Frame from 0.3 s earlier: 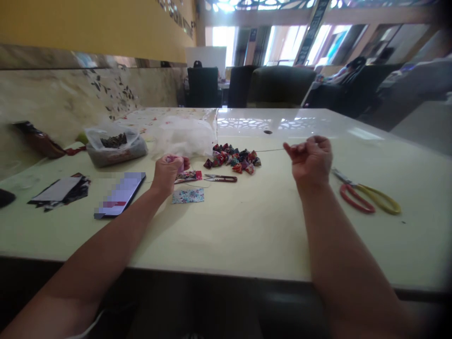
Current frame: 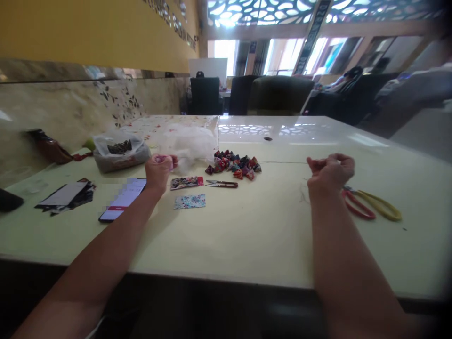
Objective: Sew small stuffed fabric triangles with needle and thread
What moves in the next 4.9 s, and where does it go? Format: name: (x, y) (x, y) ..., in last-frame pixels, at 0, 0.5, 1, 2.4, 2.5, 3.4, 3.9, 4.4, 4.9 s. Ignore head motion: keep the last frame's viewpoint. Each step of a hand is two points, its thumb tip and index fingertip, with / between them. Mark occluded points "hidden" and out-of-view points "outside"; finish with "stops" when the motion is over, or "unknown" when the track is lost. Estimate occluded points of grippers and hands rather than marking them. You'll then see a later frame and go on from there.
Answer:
small pink fabric piece: (168, 161) (166, 161) (201, 182) (176, 166) (174, 164) (172, 162) (173, 162) (172, 162) (193, 176)
needle with dark thread: (290, 163) (277, 169) (215, 183) (251, 184) (253, 184) (261, 182) (262, 181) (263, 183) (248, 182)
left hand: (172, 158)/(169, 159) (170, 155)/(166, 156) (210, 179)/(207, 184) (184, 162)/(184, 163) (183, 162)/(182, 163) (179, 157)/(176, 158) (180, 158)/(179, 160) (180, 158)/(178, 160) (200, 169)/(195, 171)
right hand: (325, 161)/(336, 155) (303, 147)/(308, 151) (214, 186)/(209, 181) (270, 159)/(279, 164) (271, 158)/(280, 163) (271, 167)/(275, 171) (275, 170)/(278, 172) (273, 170)/(277, 173) (244, 166)/(244, 170)

